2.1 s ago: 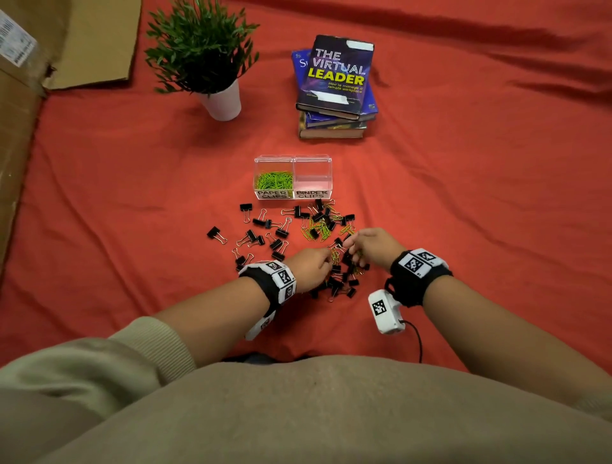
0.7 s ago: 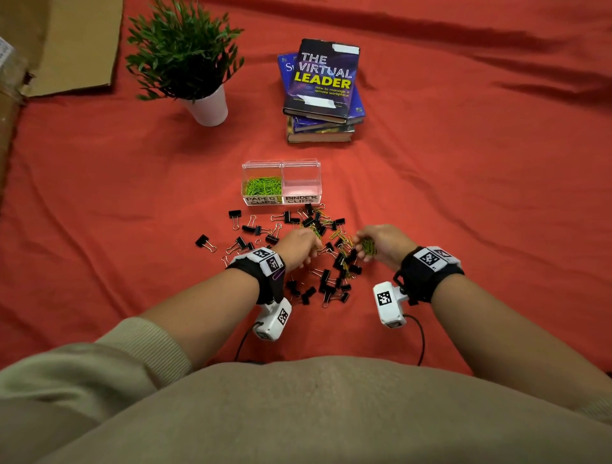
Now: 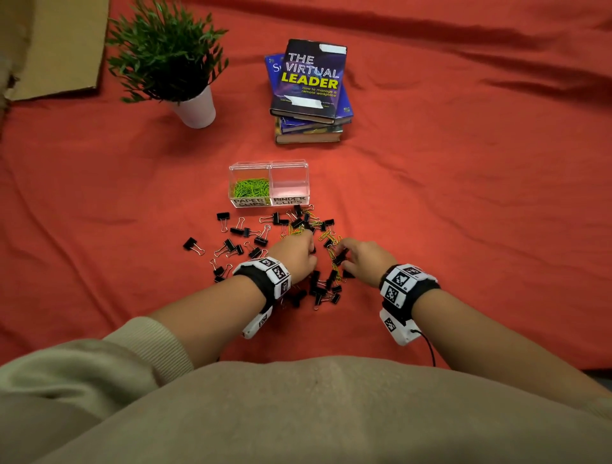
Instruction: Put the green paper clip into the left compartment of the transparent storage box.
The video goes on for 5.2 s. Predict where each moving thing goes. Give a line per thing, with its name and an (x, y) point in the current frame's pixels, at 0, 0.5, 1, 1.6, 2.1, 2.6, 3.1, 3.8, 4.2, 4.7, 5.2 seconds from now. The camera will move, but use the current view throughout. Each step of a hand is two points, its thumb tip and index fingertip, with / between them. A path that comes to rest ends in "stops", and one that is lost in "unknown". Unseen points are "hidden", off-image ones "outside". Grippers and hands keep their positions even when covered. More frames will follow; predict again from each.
left hand: (311, 254)/(310, 249) (334, 255)/(328, 249) (321, 258)/(318, 250) (308, 246)/(307, 249) (308, 240)/(319, 253) (322, 264)/(314, 254) (312, 265)/(310, 255) (278, 220)/(292, 225) (282, 233)/(275, 242) (282, 238)/(278, 240) (276, 224)/(272, 230)
right hand: (344, 262)/(338, 255) (356, 239)/(356, 237) (350, 247)/(356, 251) (338, 255)/(339, 261) (342, 272)/(332, 268) (346, 261)/(345, 264) (342, 243)/(342, 246) (333, 272)/(339, 273) (326, 263)/(340, 272) (335, 238)/(336, 242) (336, 238)/(341, 238)

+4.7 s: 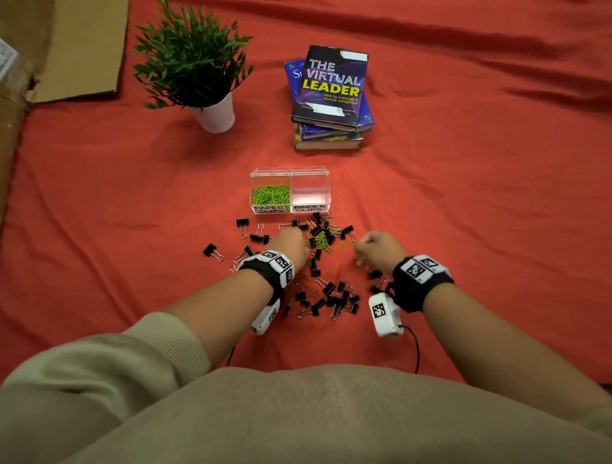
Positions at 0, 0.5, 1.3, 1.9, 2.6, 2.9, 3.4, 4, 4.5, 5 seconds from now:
left hand: (302, 246)/(297, 247) (298, 232)/(294, 238) (263, 195)/(265, 190) (285, 254)/(279, 250) (289, 238)/(301, 230) (290, 240)/(287, 230) (286, 248)/(287, 242) (300, 229)/(302, 228) (295, 240)/(293, 234) (306, 245)/(307, 241)
right hand: (355, 247)/(358, 251) (356, 246)/(360, 246) (291, 179)/(285, 183) (335, 186)/(333, 191) (336, 239)/(335, 235) (341, 239)/(340, 241) (339, 233)/(349, 236) (351, 228)/(342, 230) (342, 248)/(344, 244) (342, 245)/(336, 242)

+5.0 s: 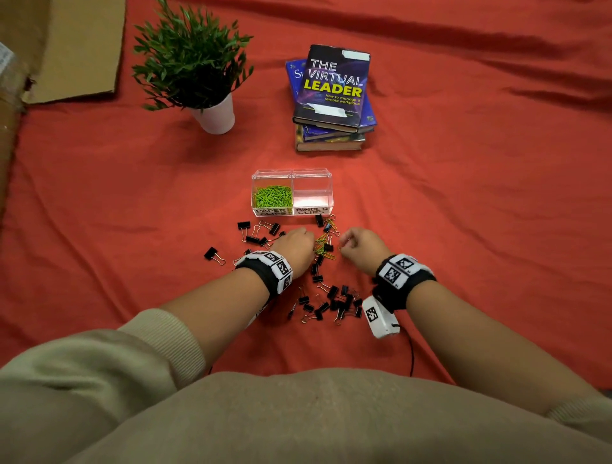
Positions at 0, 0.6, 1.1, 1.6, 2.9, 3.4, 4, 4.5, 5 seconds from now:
green paper clip: hidden hidden hidden hidden hidden (326, 251) (344, 252) (315, 189) (265, 190)
left hand: (308, 248)/(309, 244) (299, 231)/(309, 231) (321, 244)/(315, 233) (308, 243)/(307, 235) (319, 251)/(314, 244) (318, 247)/(313, 242) (317, 247)/(316, 242) (309, 251)/(307, 247) (250, 201)/(253, 199)
right hand: (345, 248)/(339, 245) (343, 246)/(338, 242) (333, 226)/(338, 232) (347, 230)/(352, 237) (327, 240)/(323, 233) (330, 255)/(337, 252) (347, 256)/(351, 256) (318, 196)/(314, 194) (273, 192)/(265, 189)

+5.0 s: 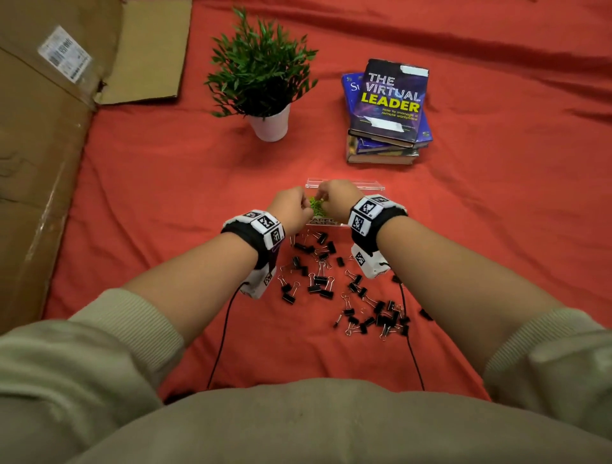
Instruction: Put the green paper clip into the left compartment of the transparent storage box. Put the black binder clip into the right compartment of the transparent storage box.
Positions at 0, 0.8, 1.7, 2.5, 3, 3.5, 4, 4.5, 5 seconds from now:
black binder clip: hidden hidden (368, 237) (359, 212) (359, 212) (359, 212) (359, 212) hidden hidden
black binder clip: hidden hidden hidden (389, 262) (374, 268) (368, 199) (370, 203) hidden hidden
black binder clip: (371, 236) (371, 236) (371, 236) (371, 236) (371, 236) (371, 236) (372, 235) (384, 217) (365, 201)
black binder clip: hidden hidden hidden hidden hidden hidden (343, 250) (367, 198) hidden
left hand: (305, 209)/(308, 208) (321, 286)/(328, 269) (314, 278)/(322, 266) (333, 250)/(340, 235) (337, 267)/(334, 241) (335, 268)/(333, 248) (348, 256)/(345, 245) (372, 203)/(368, 194) (338, 269)/(339, 255)
right hand: (327, 202)/(317, 199) (353, 295)/(345, 281) (368, 248)/(366, 245) (383, 270)/(402, 249) (371, 276)/(373, 268) (364, 207)/(367, 201) (380, 262)/(368, 240) (379, 224)/(383, 211) (374, 217)/(371, 210)

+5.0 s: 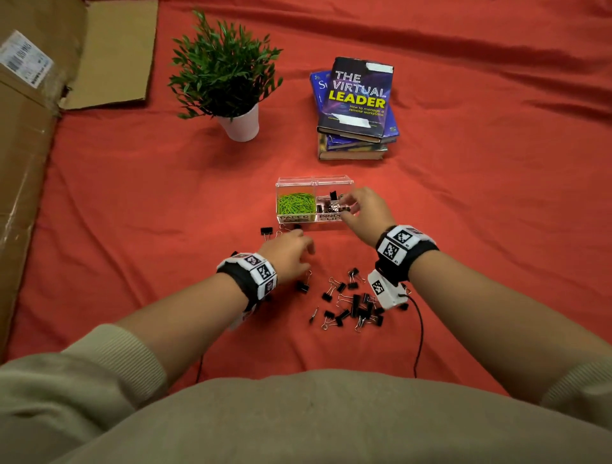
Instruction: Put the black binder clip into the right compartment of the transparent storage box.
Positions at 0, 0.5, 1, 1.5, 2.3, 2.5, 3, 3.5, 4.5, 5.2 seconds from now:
black binder clip: hidden (306, 284) (310, 269) (314, 255) hidden hidden hidden hidden hidden hidden
black binder clip: hidden hidden hidden hidden (370, 280) (360, 281) (343, 203) hidden hidden hidden
black binder clip: hidden hidden hidden hidden hidden hidden hidden hidden (351, 308) (355, 234)
left hand: (310, 265)/(312, 251) (309, 292)/(306, 265) (303, 277)/(305, 265) (315, 260)/(315, 249) (333, 281)/(349, 271) (325, 284)/(346, 275) (315, 279)/(318, 273) (329, 285)/(339, 272) (319, 298)/(336, 273) (315, 281)/(328, 272)
right hand: (344, 212)/(341, 205) (325, 301)/(332, 272) (339, 271)/(336, 271) (349, 199)/(350, 189) (373, 289)/(371, 274) (365, 285)/(361, 279) (347, 210)/(348, 205) (349, 236)/(343, 232) (353, 315)/(347, 297) (353, 246)/(358, 234)

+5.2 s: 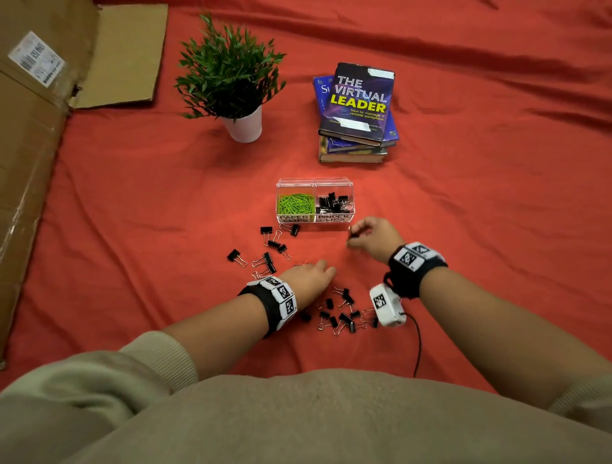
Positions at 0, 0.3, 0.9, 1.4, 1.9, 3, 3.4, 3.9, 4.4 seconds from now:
black binder clip: (353, 234) (343, 194) hidden hidden hidden hidden hidden hidden hidden
black binder clip: hidden (395, 308) (395, 308) (380, 299) (370, 316) (339, 201) hidden hidden hidden
left hand: (313, 280)/(325, 272) (323, 274)/(328, 264) (332, 211)/(340, 203) (349, 243)/(353, 228) (352, 312)/(351, 296) (322, 205)/(330, 201) (280, 215)/(284, 210) (283, 217)/(282, 206) (310, 285)/(313, 269)
right hand: (350, 246)/(355, 235) (339, 204)/(342, 191) (390, 296)/(383, 286) (382, 307)/(373, 299) (367, 322)/(364, 307) (344, 199)/(353, 190) (334, 208)/(329, 202) (327, 241)/(321, 240) (344, 295)/(329, 294)

